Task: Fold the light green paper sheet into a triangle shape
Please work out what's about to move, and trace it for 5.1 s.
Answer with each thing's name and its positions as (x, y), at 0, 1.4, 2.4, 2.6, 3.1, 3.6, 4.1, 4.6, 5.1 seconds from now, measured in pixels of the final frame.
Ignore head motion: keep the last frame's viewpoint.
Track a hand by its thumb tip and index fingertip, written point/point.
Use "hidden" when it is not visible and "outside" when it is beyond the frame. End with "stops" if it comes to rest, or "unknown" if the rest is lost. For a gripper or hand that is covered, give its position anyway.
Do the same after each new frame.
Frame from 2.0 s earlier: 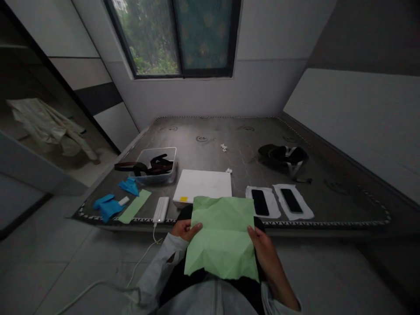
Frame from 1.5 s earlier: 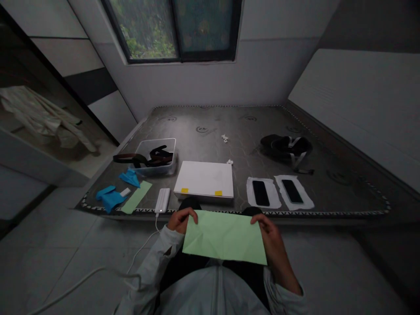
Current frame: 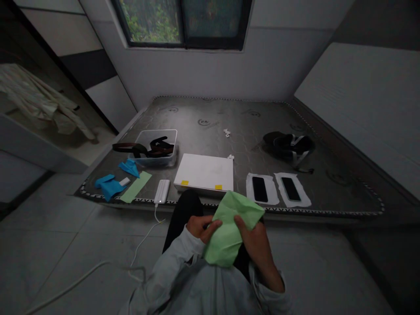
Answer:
large light green paper sheet: (231, 227) (240, 209) (240, 216) (234, 220) (233, 222) (234, 214) (232, 211) (217, 216) (231, 220)
left hand: (219, 222)/(219, 228) (206, 214)/(210, 210) (202, 226)/(203, 203) (208, 231)/(199, 199) (212, 239)/(212, 237) (209, 216)/(199, 222) (219, 225)/(213, 233) (213, 214)/(213, 225) (208, 222)/(219, 216)
right hand: (235, 215)/(234, 219) (259, 219)/(253, 215) (240, 215)/(238, 208) (235, 217)/(234, 210) (231, 220)/(229, 213) (236, 219)/(224, 231) (237, 214)/(231, 213) (232, 227)/(223, 214) (241, 214)/(233, 213)

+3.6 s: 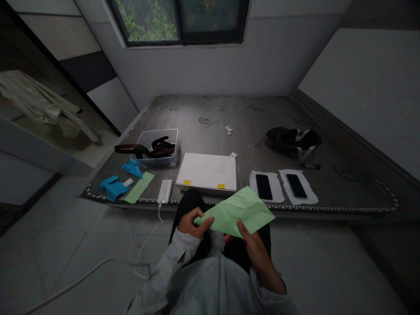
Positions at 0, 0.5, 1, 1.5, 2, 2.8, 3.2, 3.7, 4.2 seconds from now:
large light green paper sheet: (238, 214) (235, 211) (220, 216) (234, 221) (231, 224) (232, 217) (233, 224) (233, 222) (232, 226)
left hand: (211, 217)/(202, 223) (222, 226)/(216, 233) (216, 215)/(216, 225) (211, 223)/(222, 217) (219, 237)/(225, 233) (219, 230)/(218, 224) (222, 244)/(225, 245) (221, 236)/(215, 230) (217, 243)/(220, 238)
right hand: (239, 220)/(228, 231) (240, 214)/(234, 213) (235, 227)/(226, 214) (244, 214)/(236, 213) (238, 219)/(234, 214) (234, 222)/(232, 218) (235, 226)/(231, 218) (228, 232)/(225, 226) (230, 232)/(228, 220)

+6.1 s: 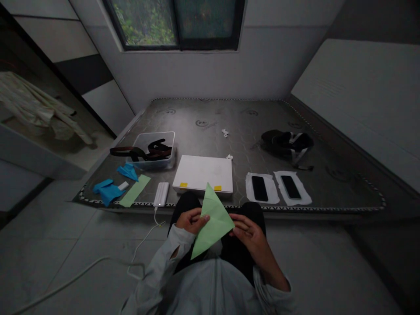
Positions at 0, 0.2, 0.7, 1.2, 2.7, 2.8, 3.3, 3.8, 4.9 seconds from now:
large light green paper sheet: (213, 222) (216, 222) (220, 219) (220, 220) (223, 211) (223, 211) (223, 207) (220, 212) hidden
left hand: (210, 216)/(210, 213) (214, 224)/(207, 201) (216, 233)/(210, 208) (207, 228)/(209, 230) (203, 204)/(199, 197) (203, 204)/(200, 199) (200, 207)/(197, 201) (209, 216)/(209, 208) unknown
right hand: (234, 227)/(229, 217) (234, 222)/(227, 221) (231, 225)/(229, 221) (233, 222)/(232, 214) (227, 226)/(225, 232) (228, 225)/(223, 230) (227, 222)/(221, 217) (225, 225)/(223, 229) unknown

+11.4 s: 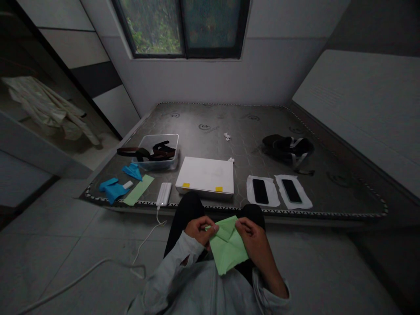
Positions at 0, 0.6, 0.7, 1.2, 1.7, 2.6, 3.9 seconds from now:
large light green paper sheet: (228, 244) (229, 245) (230, 244) (215, 251) (226, 241) (223, 239) (231, 232)
left hand: (219, 225)/(213, 230) (220, 227)/(220, 228) (219, 228)/(219, 231) (224, 237)/(225, 239) (216, 227)/(217, 230) (217, 230)/(219, 234) (220, 225)/(216, 219)

